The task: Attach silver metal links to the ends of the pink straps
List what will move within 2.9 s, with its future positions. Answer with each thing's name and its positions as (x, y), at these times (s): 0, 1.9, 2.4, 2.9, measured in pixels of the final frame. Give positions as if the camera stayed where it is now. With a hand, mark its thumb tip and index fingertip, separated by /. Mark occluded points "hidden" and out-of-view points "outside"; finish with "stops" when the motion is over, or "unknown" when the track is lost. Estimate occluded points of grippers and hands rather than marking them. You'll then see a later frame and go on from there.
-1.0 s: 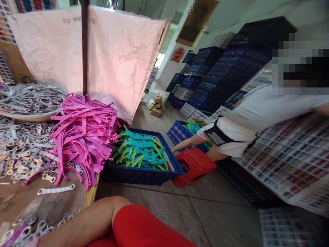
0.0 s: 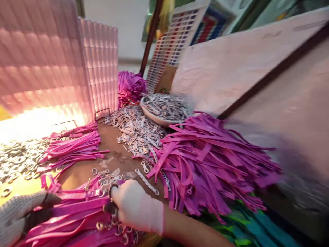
right hand: (117, 205)/(116, 200) (103, 179)/(102, 173) unknown

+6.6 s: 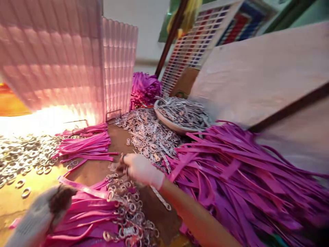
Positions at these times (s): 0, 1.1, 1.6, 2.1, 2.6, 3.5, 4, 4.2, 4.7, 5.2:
bunch of silver metal links: hidden (91, 223) (98, 215) (98, 201) (98, 191) (93, 230) (72, 209) (75, 215) (78, 223) (99, 208)
pink strap: (85, 189) (106, 218) (110, 214) (92, 207) (93, 220) (89, 243) (91, 220) (91, 220) (91, 220) hidden
silver metal link: hidden hidden hidden hidden hidden hidden (133, 145) (133, 145) (129, 154) (110, 191)
right hand: (125, 168)/(125, 167) (111, 204)/(95, 192) (117, 211)/(113, 216) (125, 177)/(118, 174) (121, 186)/(114, 187) (116, 221)/(113, 216) (134, 150)/(135, 149) (139, 150)/(138, 152) (132, 157)/(128, 155) (109, 211)/(99, 206)

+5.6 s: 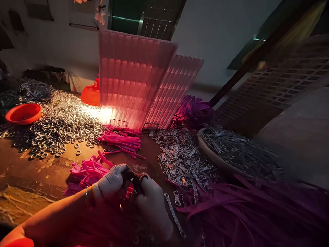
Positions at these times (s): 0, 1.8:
bunch of silver metal links: (127, 180) (115, 196)
silver metal link: (131, 190) (125, 204)
left hand: (130, 178)/(128, 179) (115, 198)/(119, 202)
right hand: (138, 188)/(134, 186) (136, 206)/(126, 197)

